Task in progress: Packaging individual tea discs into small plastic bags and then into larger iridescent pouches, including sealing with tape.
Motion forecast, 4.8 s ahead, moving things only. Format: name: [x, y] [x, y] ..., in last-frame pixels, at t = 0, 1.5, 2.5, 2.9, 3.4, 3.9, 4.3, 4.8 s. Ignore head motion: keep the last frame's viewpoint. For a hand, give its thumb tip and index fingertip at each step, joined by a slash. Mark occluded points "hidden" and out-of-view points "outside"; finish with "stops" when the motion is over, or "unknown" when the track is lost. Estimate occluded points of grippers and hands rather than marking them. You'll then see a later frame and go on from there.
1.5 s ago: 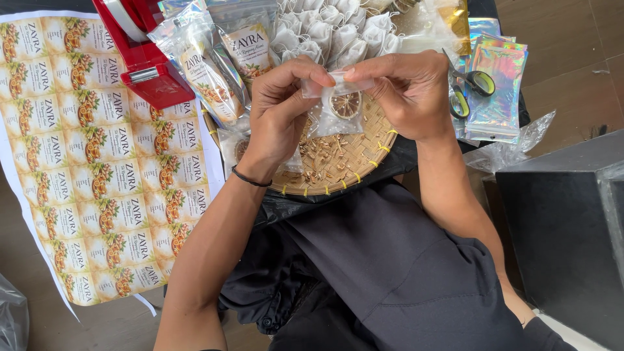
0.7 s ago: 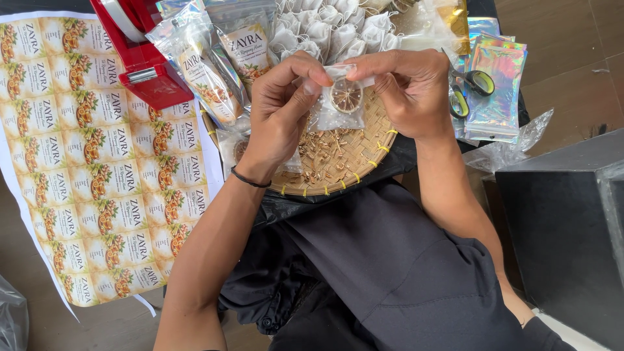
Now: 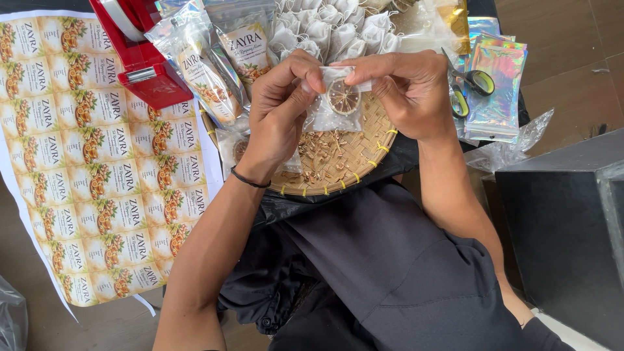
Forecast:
small clear bag with dried citrus slice: [340, 100] [347, 106] [345, 92] [348, 81] [341, 93] stops
left hand: [318, 83]/[322, 93] [327, 100]/[331, 107] [334, 82]/[323, 83] [348, 109]/[341, 93] [74, 43]/[70, 49] [115, 40]/[128, 59] [106, 33]/[129, 64] [95, 35]/[120, 74]
right hand: [361, 81]/[352, 80] [346, 106]/[345, 84] [350, 95]/[346, 77] [345, 84]/[347, 72] [341, 97]/[340, 80] stops

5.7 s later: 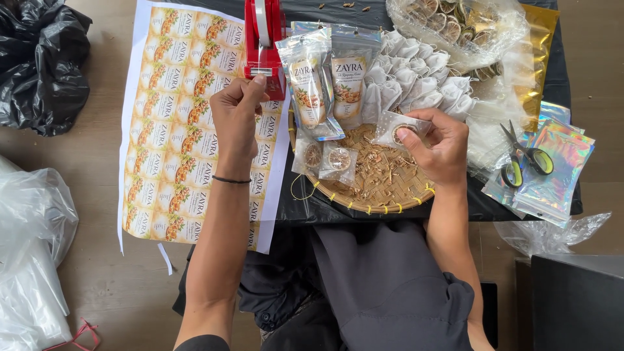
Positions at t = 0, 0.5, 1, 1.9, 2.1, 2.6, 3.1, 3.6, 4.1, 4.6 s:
piece of clear adhesive tape: [260, 75] [262, 76] [262, 78] [262, 78] [261, 76] [262, 78] [257, 82] [360, 116] [392, 127] [393, 137]
left hand: [260, 77]/[263, 102] [262, 77]/[266, 104] [262, 83]/[262, 107] [262, 81]/[264, 107] [263, 80]/[264, 109] [263, 82]/[265, 109] [256, 85]/[257, 111] [365, 119]/[343, 132] [393, 135]/[372, 139] [393, 147]/[380, 146]
right hand: [400, 131]/[405, 121] [399, 130]/[405, 120] [391, 138]/[394, 128] [389, 137]/[392, 128] [389, 138]/[392, 129] [389, 138]/[392, 129] [389, 139]/[393, 129] [399, 136]/[403, 123] [405, 137]/[424, 114] [397, 140]/[407, 130]

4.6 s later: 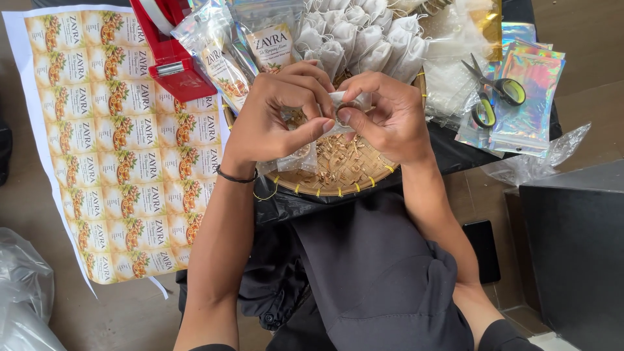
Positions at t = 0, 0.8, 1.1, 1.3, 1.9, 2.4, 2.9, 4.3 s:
small clear bag with dried citrus slice: [347, 110] [343, 110] [344, 108] [345, 108] [346, 102] [350, 96] [354, 93] [358, 90]
piece of clear adhesive tape: [331, 119] hidden hidden hidden [338, 112] [338, 101] [339, 96] hidden
left hand: [334, 131]/[319, 134] [327, 137]/[320, 139] [330, 135]/[323, 137] [339, 126]/[321, 142] [336, 113]/[320, 130] [334, 109]/[325, 108] [332, 102]/[327, 101] [331, 101]/[320, 106]
right hand: [341, 116]/[349, 103] [341, 117]/[344, 112] [345, 116]/[347, 117] [347, 108]/[348, 115] [355, 97]/[356, 107] [362, 99]/[364, 98] [365, 95]/[368, 93] [369, 93]/[372, 92]

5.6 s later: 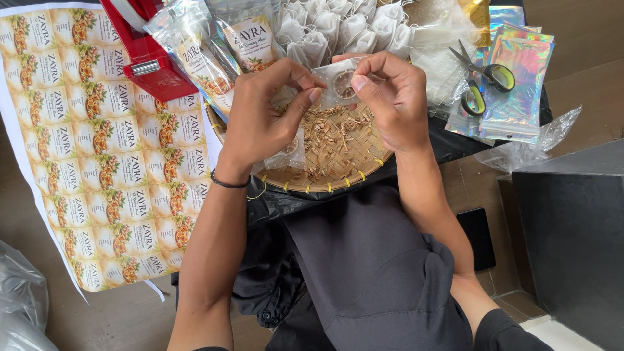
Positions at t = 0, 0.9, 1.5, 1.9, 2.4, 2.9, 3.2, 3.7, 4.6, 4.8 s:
left hand: [317, 96]/[311, 94] [314, 92]/[305, 95] [316, 93]/[304, 98] [315, 99]/[305, 101] [315, 95]/[308, 99] [314, 94]/[308, 101] [314, 95]/[308, 101] [312, 91]/[310, 97] [308, 100]/[311, 95] [303, 99]/[308, 96]

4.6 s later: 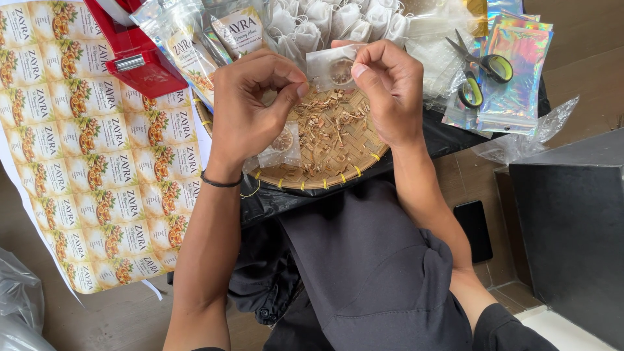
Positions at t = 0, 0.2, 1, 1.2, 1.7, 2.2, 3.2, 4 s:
left hand: [301, 93]/[304, 88] [296, 93]/[301, 89] [300, 88]/[293, 68] [301, 91]/[297, 71] [309, 105]/[304, 91] [311, 107]/[302, 96] [312, 102]/[301, 91] [297, 94]/[296, 80]
right hand: [353, 74]/[357, 78] [353, 75]/[356, 75] [357, 74]/[359, 70] [358, 71]/[359, 68] [353, 71]/[352, 72] [355, 72]/[343, 78] [352, 75]/[353, 80] [352, 76]/[355, 85]

